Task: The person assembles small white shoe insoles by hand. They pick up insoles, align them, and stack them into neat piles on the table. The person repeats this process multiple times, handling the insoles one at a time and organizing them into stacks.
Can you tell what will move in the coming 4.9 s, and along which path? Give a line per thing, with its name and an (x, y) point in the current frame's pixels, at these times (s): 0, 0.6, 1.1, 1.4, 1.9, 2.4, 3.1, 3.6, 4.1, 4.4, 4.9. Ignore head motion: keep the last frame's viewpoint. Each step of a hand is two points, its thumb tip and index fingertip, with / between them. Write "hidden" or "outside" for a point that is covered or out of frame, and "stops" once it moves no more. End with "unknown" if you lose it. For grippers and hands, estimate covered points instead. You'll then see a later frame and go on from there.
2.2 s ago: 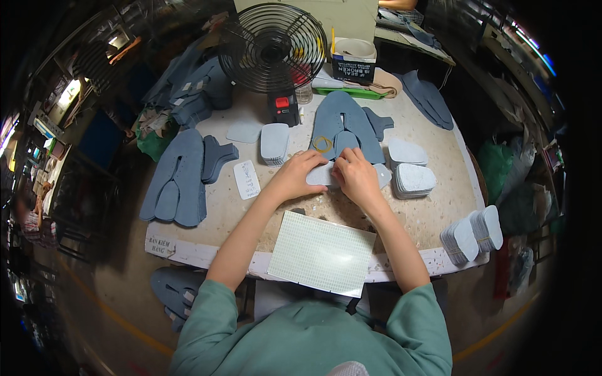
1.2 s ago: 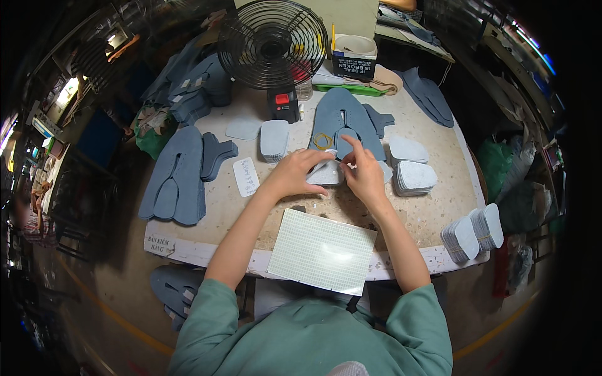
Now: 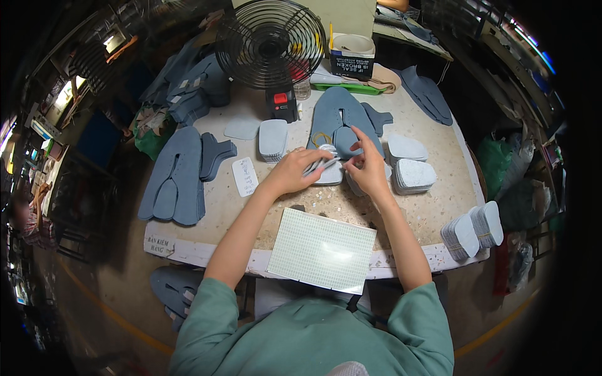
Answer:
pale green sticker sheet: (322, 250) (322, 250) (322, 250) (322, 250) (322, 250) (322, 250) (322, 255) (332, 236) (349, 203) stops
left hand: (323, 176)/(330, 155) (323, 177)/(328, 159) (323, 179)/(326, 161) (324, 184)/(327, 166) (321, 180)/(328, 165) (325, 181)/(329, 150) (291, 222)/(292, 211) (317, 200)/(318, 193) (324, 168)/(326, 166) stops
right hand: (348, 167)/(350, 129) (343, 171)/(344, 132) (345, 171)/(338, 126) (350, 163)/(341, 124) (347, 163)/(342, 130) (339, 149)/(336, 147) (386, 144)/(387, 136) (336, 174)/(333, 168) (339, 167)/(338, 162) (334, 171)/(336, 166) (330, 171)/(326, 157)

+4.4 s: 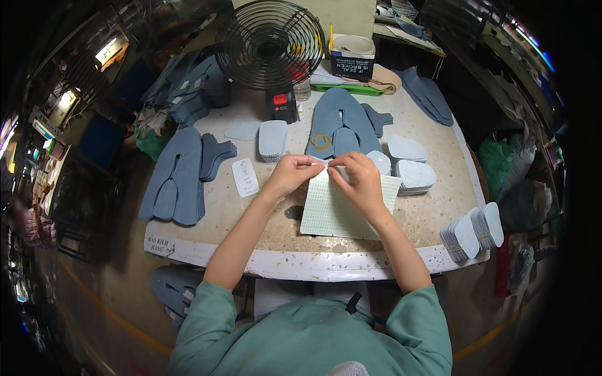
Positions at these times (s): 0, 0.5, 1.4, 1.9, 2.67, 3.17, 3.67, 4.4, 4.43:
thin stack of white insoles: (317, 160) (317, 160) (317, 160) (321, 184) (303, 187) (302, 185) (302, 185) (296, 186) (296, 186)
pale green sticker sheet: (344, 204) (345, 206) (326, 251) (330, 254) stops
left hand: (322, 168)/(324, 167) (320, 168)/(325, 168) (280, 224)/(278, 221) (311, 193)/(325, 160) (303, 198)/(309, 175) (303, 202)/(307, 183) (304, 199)/(309, 177) (298, 189)/(305, 165) (298, 189)/(305, 166)
right hand: (333, 172)/(334, 167) (329, 172)/(325, 157) (350, 154)/(345, 140) (346, 159)/(343, 148) (326, 182)/(326, 178) (327, 185)/(328, 182) (329, 185)/(326, 177) (334, 189)/(330, 183) (334, 191)/(330, 186)

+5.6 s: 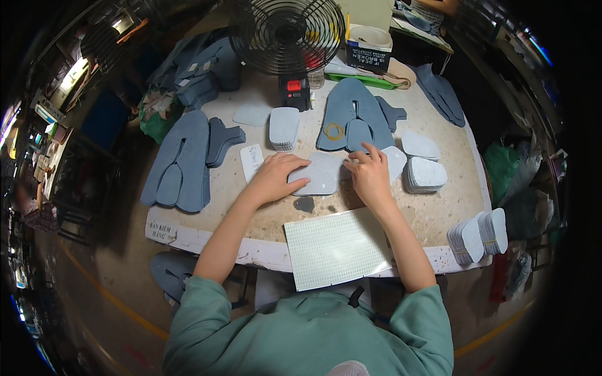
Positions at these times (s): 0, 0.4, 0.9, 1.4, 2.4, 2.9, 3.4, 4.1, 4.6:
thin stack of white insoles: (317, 176) (313, 178) (325, 174) (335, 163) (303, 159) (309, 156) (306, 168) (326, 171) (322, 169)
stack of white insoles: (391, 164) (391, 164) (391, 164) (391, 164) (380, 175) (385, 183) (315, 183) (332, 185) (327, 179)
left hand: (304, 184)/(307, 164) (309, 187)/(309, 167) (319, 193)/(320, 166) (312, 174)/(319, 158) (293, 151)/(296, 147) (301, 152)/(301, 147) (309, 186)/(305, 140) (325, 193)/(311, 144) (321, 190)/(307, 139)
right hand: (354, 171)/(350, 168) (332, 173)/(330, 166) (330, 174)/(343, 164) (349, 153)/(352, 160) (368, 176)/(369, 155) (377, 192)/(374, 159) (314, 188)/(312, 155) (374, 158)/(377, 158) (366, 136)/(352, 129)

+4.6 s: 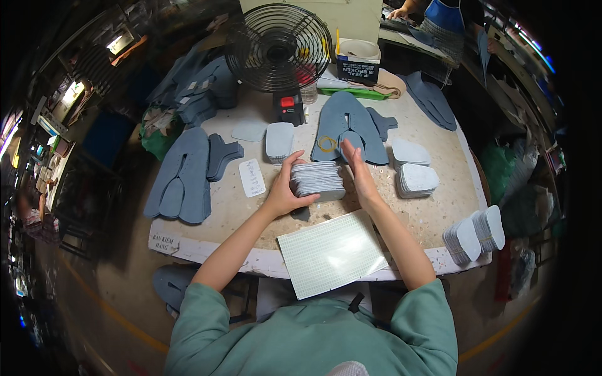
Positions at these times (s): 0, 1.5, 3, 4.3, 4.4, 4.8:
thin stack of white insoles: (317, 180) (320, 177) (281, 151) (221, 135) (223, 136) (281, 165)
yellow rubber band: (326, 144) hidden (328, 143) (267, 131) (226, 142) (269, 166)
left hand: (316, 200)/(301, 151) (319, 199)/(306, 163) (263, 156)/(281, 152) (203, 144)/(225, 132) (201, 150)/(229, 130) (265, 169)/(279, 153)
right hand: (357, 146)/(344, 140) (317, 142)/(322, 140) (332, 146)/(334, 142) (354, 121)/(311, 107) (338, 116)/(307, 106) (295, 174)/(288, 138)

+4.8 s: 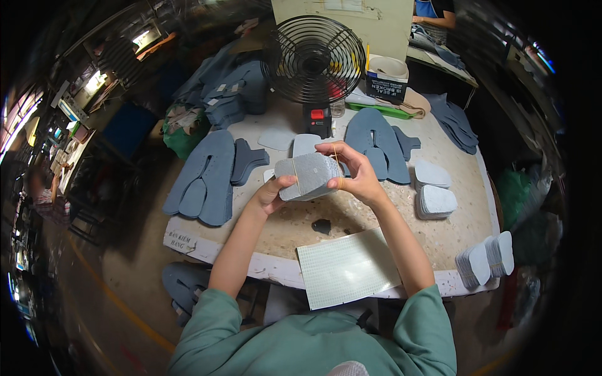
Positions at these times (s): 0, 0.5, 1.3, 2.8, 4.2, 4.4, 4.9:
thin stack of white insoles: (307, 177) (314, 182) (491, 257) stops
stack of white insoles: (436, 202) (436, 202) (436, 202) (353, 197) (345, 193) stops
pale green sticker sheet: (349, 268) (349, 268) (349, 268) (349, 268) (363, 243) stops
yellow rubber band: (295, 177) (317, 183) (483, 258) hidden hidden hidden hidden
left hand: (291, 179)/(305, 165) (307, 183)/(309, 168) (317, 185)/(322, 185) (311, 173)/(316, 173) (334, 201)/(340, 207) (334, 202)/(339, 208) (332, 201)/(336, 201)
right hand: (322, 187)/(318, 151) (334, 179)/(339, 153) (500, 266)/(493, 273) (382, 190)/(375, 193) (345, 205)/(347, 201) (345, 205)/(347, 201) (369, 193)/(381, 173)

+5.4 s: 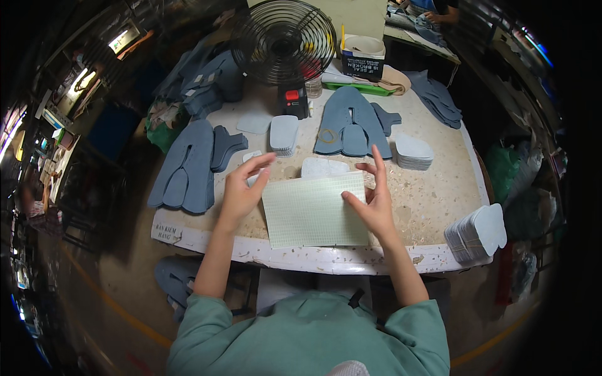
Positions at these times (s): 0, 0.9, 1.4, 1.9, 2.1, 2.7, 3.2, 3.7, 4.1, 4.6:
pale green sticker sheet: (315, 211) (306, 238) (308, 239) (309, 240) stops
left hand: (270, 168)/(274, 157) (333, 206)/(335, 204) (336, 209)/(338, 208) (339, 207)/(340, 204) (338, 199)/(343, 192) (329, 189)/(337, 165) (325, 185)/(332, 167) (328, 190)/(331, 170) (328, 187)/(332, 171) (328, 184)/(333, 172)
right hand: (346, 195)/(373, 147) (352, 204)/(350, 176) (348, 209)/(340, 183) (357, 197)/(370, 164) (364, 185)/(364, 166) (349, 164)/(351, 162) (352, 169)/(350, 161) (354, 167)/(354, 155) (353, 168)/(352, 152) (353, 170)/(349, 147)

